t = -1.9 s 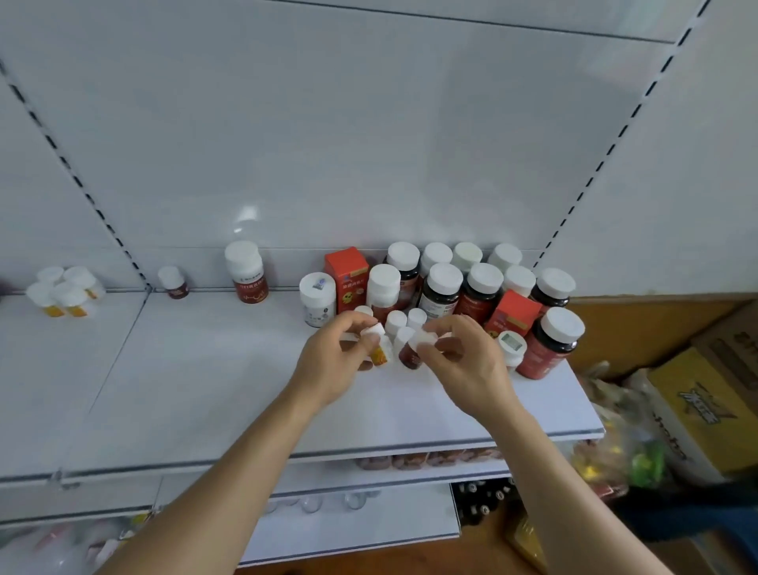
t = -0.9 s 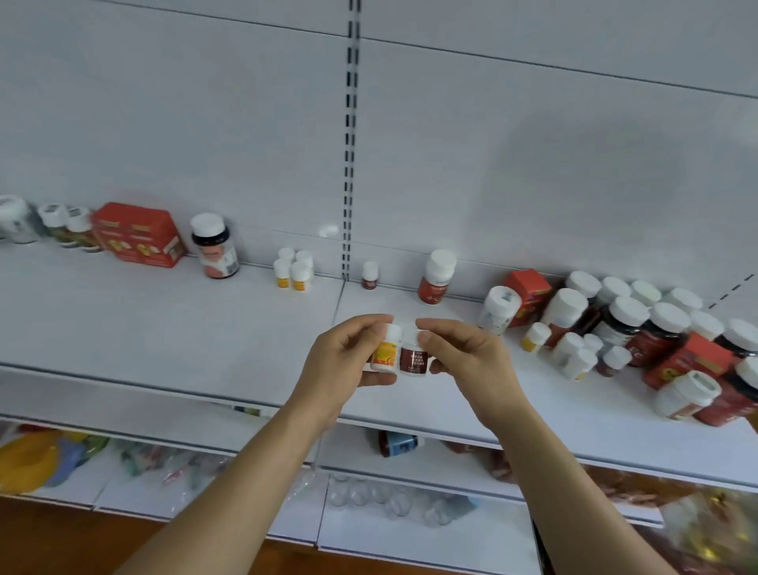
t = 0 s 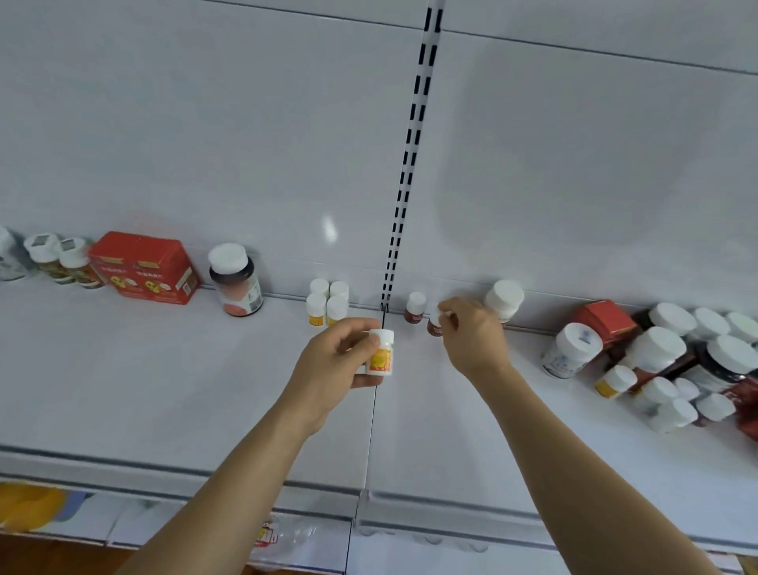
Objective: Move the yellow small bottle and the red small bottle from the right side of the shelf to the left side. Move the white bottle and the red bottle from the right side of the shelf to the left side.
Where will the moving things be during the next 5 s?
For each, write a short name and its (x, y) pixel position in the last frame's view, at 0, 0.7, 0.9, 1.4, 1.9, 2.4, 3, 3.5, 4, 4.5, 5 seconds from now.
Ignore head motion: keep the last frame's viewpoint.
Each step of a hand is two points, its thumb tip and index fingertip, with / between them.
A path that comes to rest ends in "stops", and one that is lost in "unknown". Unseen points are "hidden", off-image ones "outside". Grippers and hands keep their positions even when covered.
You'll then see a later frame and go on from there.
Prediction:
small white bottle with yellow label: (380, 353) (370, 348) (374, 349) (397, 335) (361, 338) (314, 326) stops
white bottle with shiny red label: (649, 356) (649, 356) (649, 356) (649, 356) (649, 356) (649, 356) (649, 356) (649, 356) (649, 356) (647, 353) (664, 349)
left hand: (374, 337)/(381, 326) (365, 333)/(373, 325) (369, 331)/(376, 324) (393, 320)/(390, 304) (337, 330)/(343, 321) (277, 356)/(270, 326) (269, 357)/(269, 327) (402, 363)/(401, 324) (571, 391)/(561, 355) (589, 369)/(576, 327) (594, 354)/(583, 317)
right hand: (450, 317)/(444, 311) (444, 313)/(440, 309) (440, 312)/(438, 307) (414, 309)/(405, 307) (369, 326)/(370, 320) (326, 328)/(322, 323) (319, 330)/(318, 320) (445, 363)/(463, 342) (649, 398)/(651, 382) (657, 371)/(673, 339) (664, 354)/(684, 332)

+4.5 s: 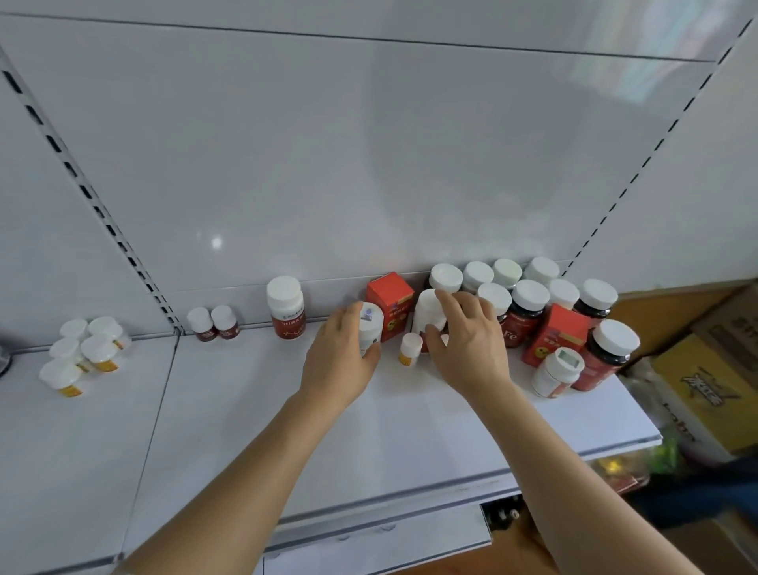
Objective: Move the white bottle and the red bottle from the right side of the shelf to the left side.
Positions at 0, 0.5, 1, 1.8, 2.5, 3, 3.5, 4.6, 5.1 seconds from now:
white bottle with gray label: (368, 326) (365, 319) (359, 326) (350, 390) (261, 381) (286, 370) (308, 358) (220, 381) (234, 375)
white bottle with shiny red label: (429, 314) (432, 308) (410, 329) (412, 404) (288, 407) (308, 392) (346, 367) (294, 313) (288, 310)
left hand: (377, 344)/(361, 305) (371, 329)/(359, 295) (349, 303)/(364, 293) (348, 372)/(349, 342) (248, 356)/(261, 327) (277, 348)/(285, 321) (289, 321)/(304, 313) (200, 347)/(205, 335) (212, 342)/(218, 329)
right hand: (437, 330)/(443, 296) (430, 314)/(442, 289) (418, 288)/(412, 273) (391, 355)/(386, 330) (296, 325)/(313, 321) (335, 331)/(335, 319) (355, 299)/(351, 297) (327, 297)/(323, 272) (328, 298)/(321, 285)

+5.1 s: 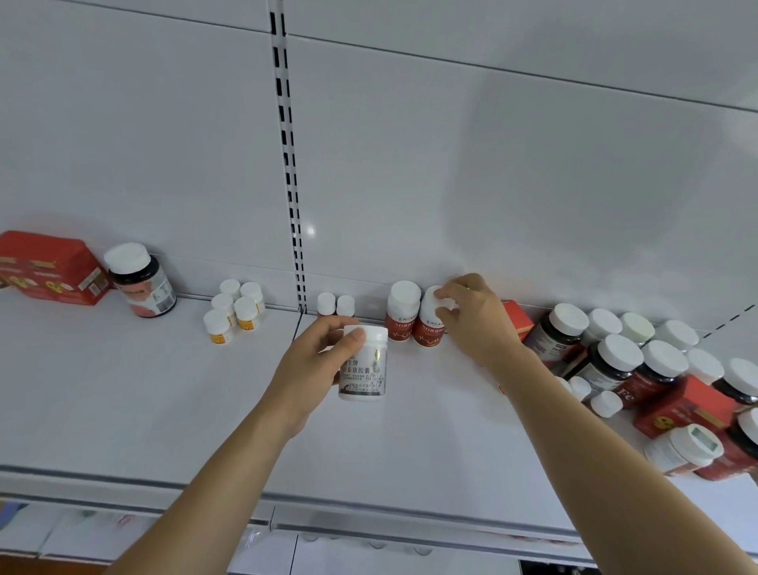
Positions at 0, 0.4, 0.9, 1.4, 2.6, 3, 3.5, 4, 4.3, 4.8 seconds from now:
white bottle with gray label: (364, 363) (366, 361) (384, 355) (365, 386) outside outside outside stops
left hand: (356, 329)/(361, 319) (359, 328)/(363, 319) (380, 323)/(378, 308) (338, 351)/(354, 334) outside outside outside outside outside outside
right hand: (446, 312)/(441, 298) (448, 317)/(446, 301) (419, 308)/(413, 297) (374, 352)/(362, 339) outside outside outside outside outside outside

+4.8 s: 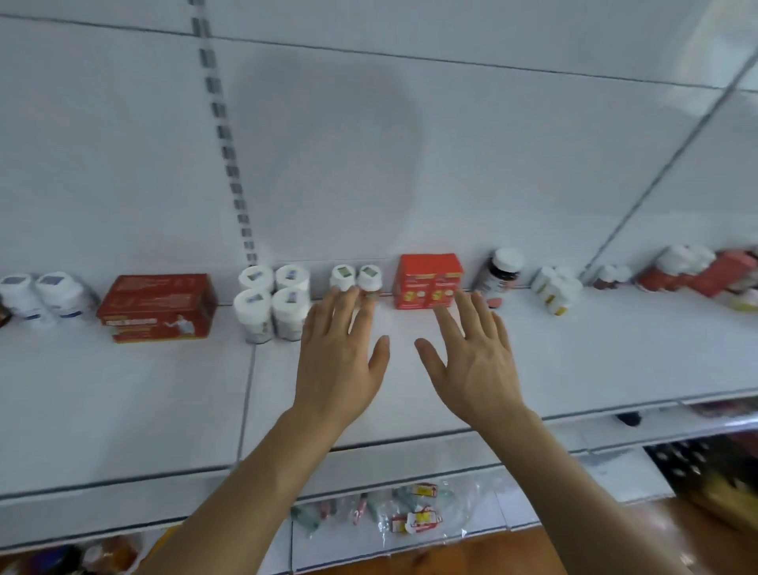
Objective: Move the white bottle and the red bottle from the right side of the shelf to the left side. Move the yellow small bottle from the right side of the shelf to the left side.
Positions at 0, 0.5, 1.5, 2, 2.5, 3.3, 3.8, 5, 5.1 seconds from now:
small white bottle with yellow label: (757, 302) (757, 302) (757, 302) outside outside (750, 327) (623, 328) (575, 312) (575, 312)
small white bottle with yellow label: outside outside outside outside outside outside (669, 316) (582, 301) (581, 301)
left hand: (381, 335)/(364, 300) (705, 379)/(666, 336) outside outside/(753, 295) outside (750, 309)/(738, 305) (628, 324)/(612, 311) (579, 319)/(568, 306) (580, 319)/(569, 306)
right hand: (423, 338)/(442, 305) outside outside outside outside outside (657, 308)/(656, 303) (581, 306)/(583, 298) (582, 307)/(584, 297)

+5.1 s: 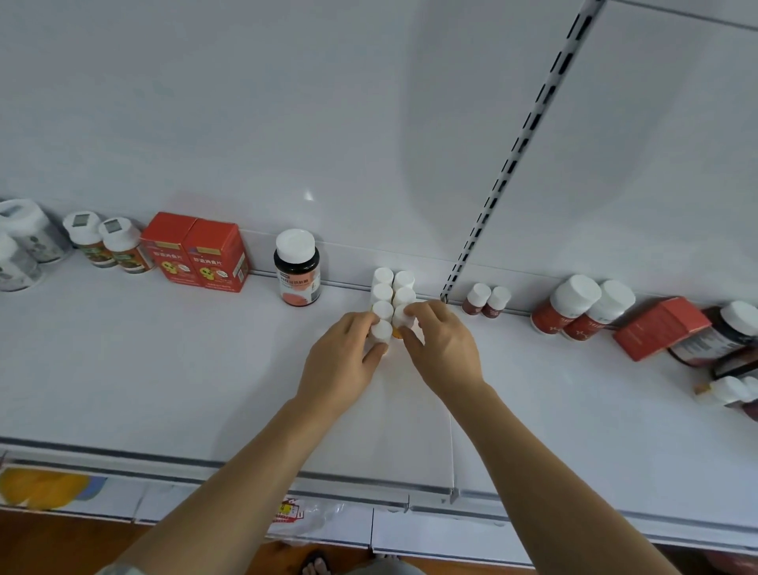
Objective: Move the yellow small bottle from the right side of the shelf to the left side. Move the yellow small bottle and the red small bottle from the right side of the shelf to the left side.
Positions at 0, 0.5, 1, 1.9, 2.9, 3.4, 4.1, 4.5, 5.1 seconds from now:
small white bottle with yellow label: (720, 392) (720, 392) (720, 392) (726, 391) outside (633, 477) (479, 366) (461, 343) (443, 338)
small bottle with dark red label: outside outside outside outside outside (655, 468) (496, 329) (479, 317) (478, 316)
left hand: (383, 345)/(375, 323) (433, 337)/(428, 314) (680, 418)/(671, 396) (735, 396)/(729, 367) outside (630, 455)/(629, 437) (475, 355)/(469, 335) (459, 337)/(452, 318) (439, 323)/(436, 310)
right hand: (407, 329)/(412, 317) (478, 346)/(487, 323) (726, 446)/(740, 422) outside outside (676, 451)/(668, 440) (511, 330)/(504, 317) (488, 324)/(487, 318) (491, 319)/(488, 315)

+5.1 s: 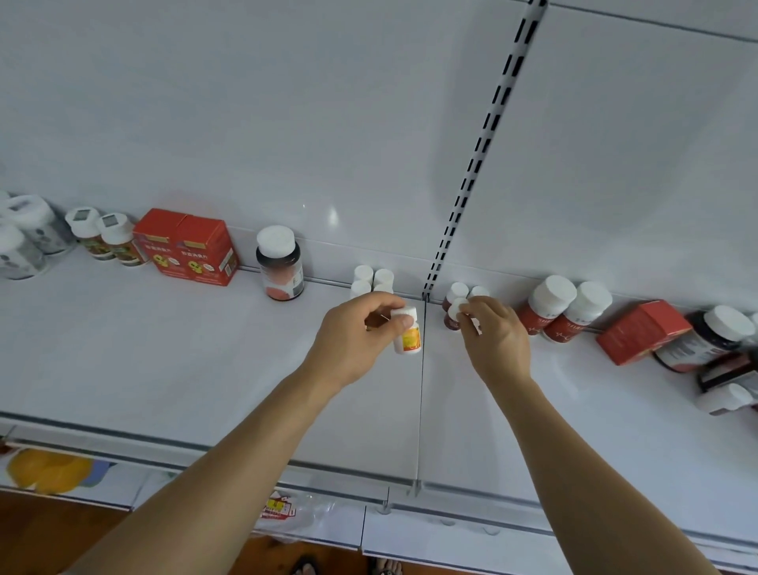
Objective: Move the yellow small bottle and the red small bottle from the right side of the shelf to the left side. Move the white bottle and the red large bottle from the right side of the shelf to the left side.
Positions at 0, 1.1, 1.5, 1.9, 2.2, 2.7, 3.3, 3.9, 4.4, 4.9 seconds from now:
small white bottle with yellow label: (406, 331) (388, 335) (378, 336) (376, 336) (376, 336) (376, 336) (375, 337) (375, 338) (375, 338) hidden
left hand: (406, 317)/(405, 305) (350, 313)/(355, 299) (333, 332)/(335, 313) (336, 331)/(339, 312) (355, 338)/(347, 318) (358, 337)/(343, 331) (353, 333)/(349, 318) (518, 350)/(509, 321) outside/(752, 425) outside
right hand: (468, 318)/(465, 313) (397, 339)/(395, 327) (388, 345)/(385, 332) (387, 344)/(384, 331) (391, 344)/(385, 332) (391, 343)/(385, 334) (392, 343)/(385, 330) (552, 375)/(558, 357) outside outside

